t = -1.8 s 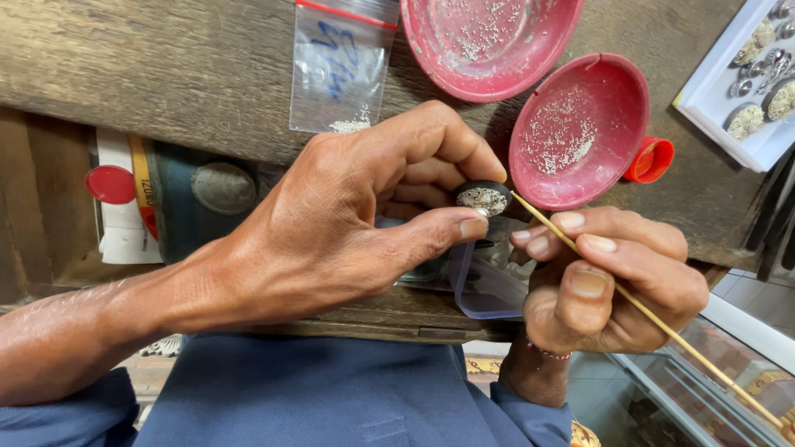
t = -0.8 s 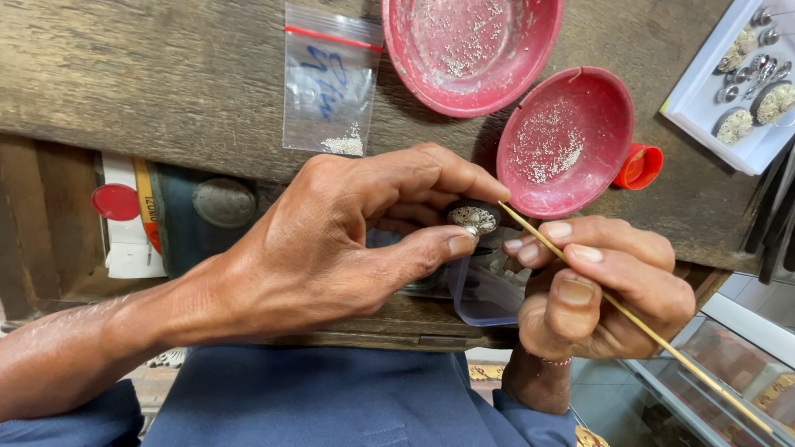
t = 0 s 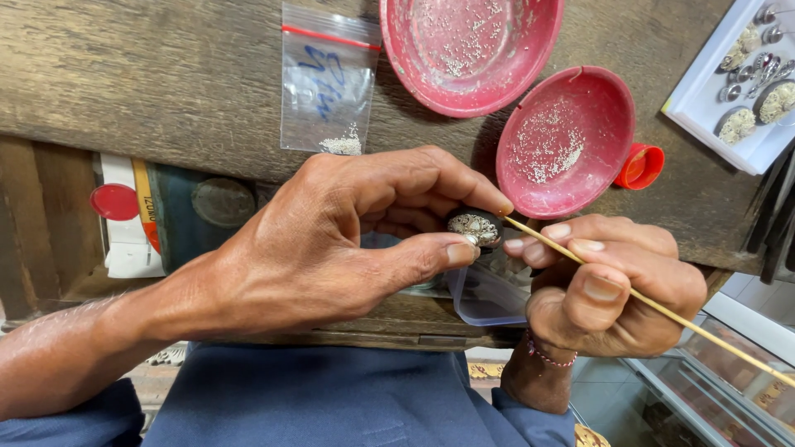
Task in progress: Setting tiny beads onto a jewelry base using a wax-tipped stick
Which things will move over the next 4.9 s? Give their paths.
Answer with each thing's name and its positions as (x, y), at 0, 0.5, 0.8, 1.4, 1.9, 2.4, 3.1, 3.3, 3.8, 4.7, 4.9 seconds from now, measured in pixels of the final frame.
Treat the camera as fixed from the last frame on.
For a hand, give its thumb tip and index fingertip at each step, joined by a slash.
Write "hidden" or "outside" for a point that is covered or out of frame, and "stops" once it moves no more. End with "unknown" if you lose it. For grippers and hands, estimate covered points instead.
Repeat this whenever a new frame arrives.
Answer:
round silver filigree jewelry piece on black base: (475, 227) (476, 224) (478, 222) (479, 218) (482, 216) (482, 215) (483, 206) (480, 203) stops
long thin wooden stick: (653, 303) (660, 322) (653, 327) (637, 313) (619, 309) (612, 304) (642, 297) (651, 303) (639, 322) stops
left hand: (473, 253)/(514, 211) (479, 251)/(515, 212) (479, 249)/(513, 206) (480, 246)/(512, 198) (480, 245)/(511, 197) (480, 242)/(511, 194) (481, 234)/(506, 184) (479, 232)/(501, 182) (478, 234)/(494, 185) stops
right hand: (612, 269)/(595, 252) (623, 281)/(625, 252) (605, 283)/(614, 255) (611, 281)/(614, 254) (586, 276)/(577, 247) (581, 283)/(574, 248) (650, 327)/(646, 237) (618, 267)/(638, 244) (585, 278)/(582, 253) (571, 278)/(555, 255) (583, 282)/(569, 257)

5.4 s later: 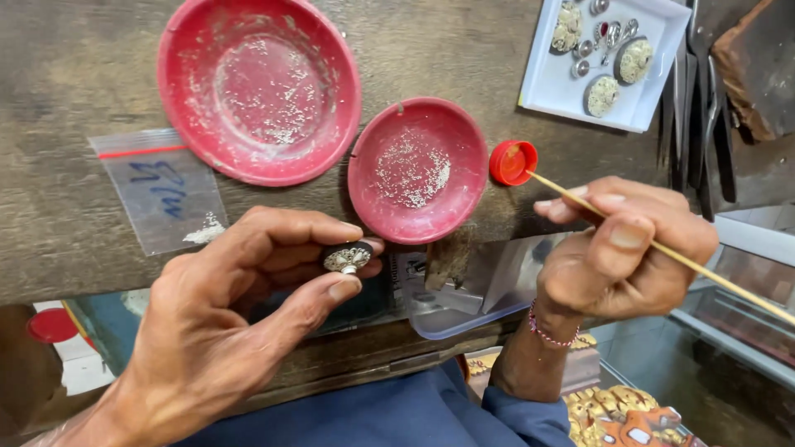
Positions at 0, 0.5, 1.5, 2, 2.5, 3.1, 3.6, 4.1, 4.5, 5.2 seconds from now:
round silver filigree jewelry piece on black base: (347, 257) (349, 259) (349, 256) (321, 261) (319, 265) (319, 265) (319, 265) (319, 266) (322, 264) (319, 274)
long thin wooden stick: (665, 250) (656, 233) (649, 227) (517, 328) (501, 339) (493, 332) (492, 330) (485, 327) (485, 322) (496, 344)
left hand: (347, 294)/(350, 239) (351, 295)/(350, 238) (351, 294)/(350, 234) (327, 286)/(337, 241) (325, 289)/(335, 246) (323, 289)/(333, 245) (323, 290)/(333, 244) (323, 289)/(333, 244) (327, 287)/(333, 242) (324, 300)/(338, 252)
right hand: (645, 216)/(618, 201) (611, 187)/(598, 182) (637, 201)/(623, 186) (476, 309)/(485, 277) (451, 313)/(455, 276) (443, 305)/(446, 272) (441, 306)/(448, 277) (442, 310)/(448, 275) (443, 312)/(448, 274) (436, 314)/(446, 275)

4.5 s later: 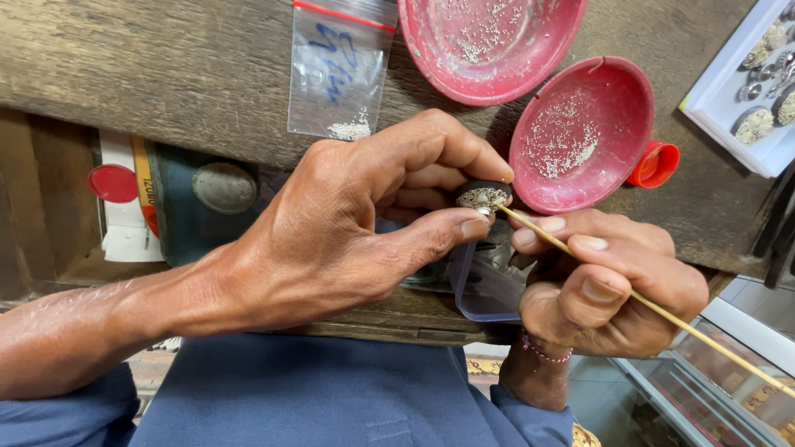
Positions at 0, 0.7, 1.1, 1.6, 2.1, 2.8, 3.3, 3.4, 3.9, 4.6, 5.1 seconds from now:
round silver filigree jewelry piece on black base: (483, 196) (483, 204) (480, 206) (479, 207) (480, 210) (480, 211) (480, 209) (480, 206) (472, 196) (462, 182) (466, 183)
long thin wooden stick: (650, 303) (671, 326) (664, 321) (659, 318) (657, 303) (653, 296) (654, 297) (658, 298) (686, 283) (664, 183) (636, 163)
left hand: (482, 222)/(505, 177) (484, 232)/(509, 188) (480, 231)/(509, 191) (481, 232)/(508, 196) (485, 235)/(510, 200) (482, 235)/(511, 201) (484, 233)/(509, 198) (482, 230)/(507, 194) (470, 214)/(502, 180) (448, 209)/(490, 162) (452, 211)/(497, 163)
right hand: (614, 280)/(597, 248) (612, 278)/(610, 246) (607, 276)/(602, 244) (616, 275)/(604, 244) (638, 280)/(617, 249) (639, 276)/(618, 245) (642, 279)/(617, 246) (648, 282)/(622, 248) (695, 282)/(681, 258) (656, 139)/(662, 145) (589, 118)/(606, 114)

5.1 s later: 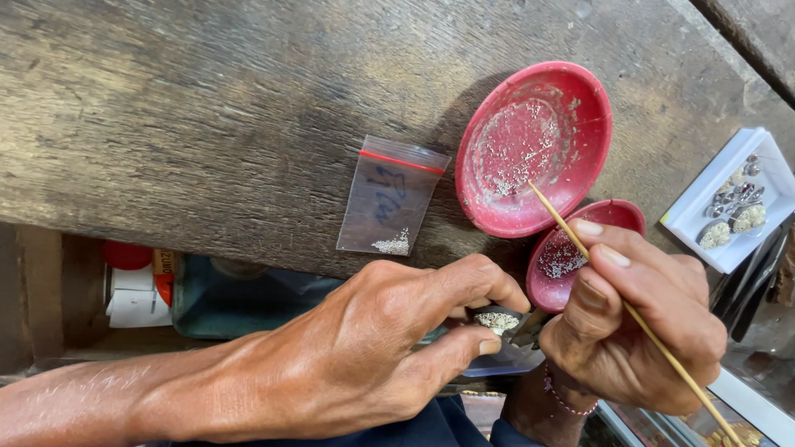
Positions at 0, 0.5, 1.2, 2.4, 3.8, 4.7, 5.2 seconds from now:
long thin wooden stick: (637, 317) (628, 315) (637, 315) (632, 302) (625, 303) (594, 270) (615, 282)
left hand: (483, 343)/(527, 310) (481, 342)/(522, 309) (483, 340)/(523, 309) (481, 344)/(516, 314) (480, 343)/(518, 315) (470, 350)/(510, 321) (463, 350)/(505, 322)
right hand: (601, 272)/(611, 261) (589, 264)/(593, 251) (596, 262)/(601, 245) (598, 260)/(604, 244) (589, 261)/(607, 251) (559, 216)/(551, 184) (593, 244)/(575, 219)

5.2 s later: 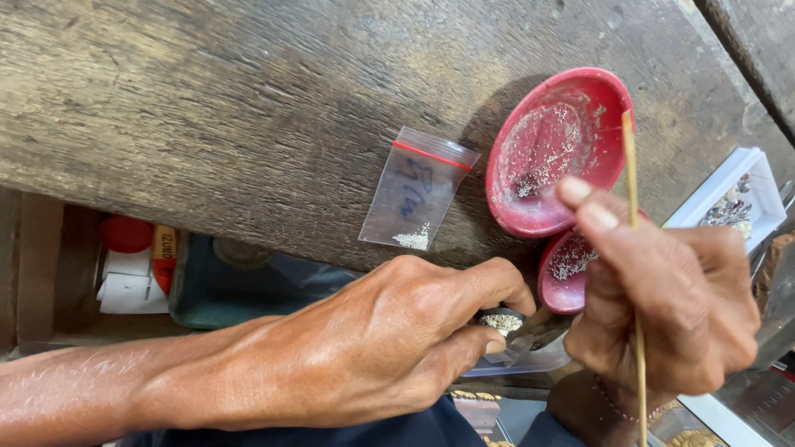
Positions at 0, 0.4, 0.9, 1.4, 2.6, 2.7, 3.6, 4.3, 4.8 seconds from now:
round silver filigree jewelry piece on black base: (501, 320) (498, 322) (499, 323) (501, 323) (500, 323) (501, 323) (525, 339) (535, 339) (534, 341)
long thin wooden stick: (637, 283) (613, 289) (664, 316) (642, 319) (618, 317) (619, 317) (689, 424) (649, 416) (649, 417)
left hand: (480, 345)/(524, 319) (476, 343)/(525, 320) (479, 345)/(524, 318) (489, 348)/(527, 323) (484, 349)/(524, 326) (488, 347)/(522, 325) (522, 362)/(549, 332) (535, 366)/(555, 332) (535, 368)/(553, 336)
right hand: (617, 246)/(600, 221) (581, 244)/(567, 208) (652, 301)/(662, 250) (623, 294)/(623, 270) (591, 275)/(590, 263) (594, 279)/(592, 267) (667, 404)/(675, 379) (621, 388)/(618, 367) (613, 386)/(611, 363)

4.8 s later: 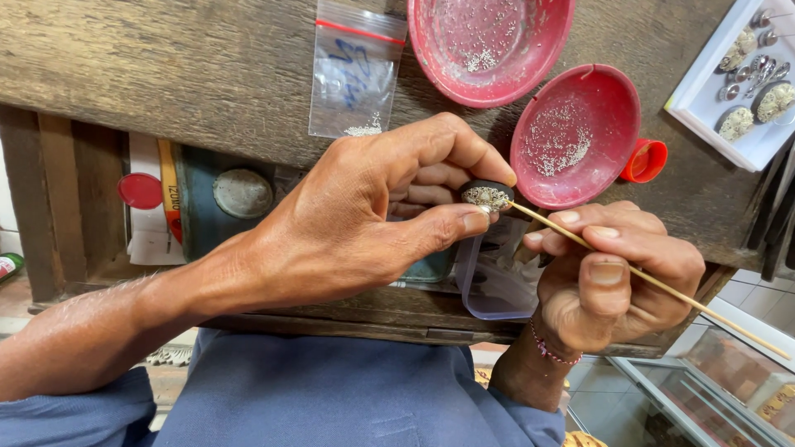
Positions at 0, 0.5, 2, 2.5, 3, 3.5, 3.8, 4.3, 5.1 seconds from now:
long thin wooden stick: (651, 281) (656, 279) (653, 264) (650, 263) (649, 263) (647, 262) (645, 261) stops
right hand: (604, 253)/(603, 234) (609, 251)/(600, 232) (633, 248)/(604, 228) (631, 246)/(600, 226) (629, 246)/(602, 227) (630, 245)/(603, 227) (629, 245)/(604, 227) (624, 245)/(601, 228) (637, 245)/(612, 235)

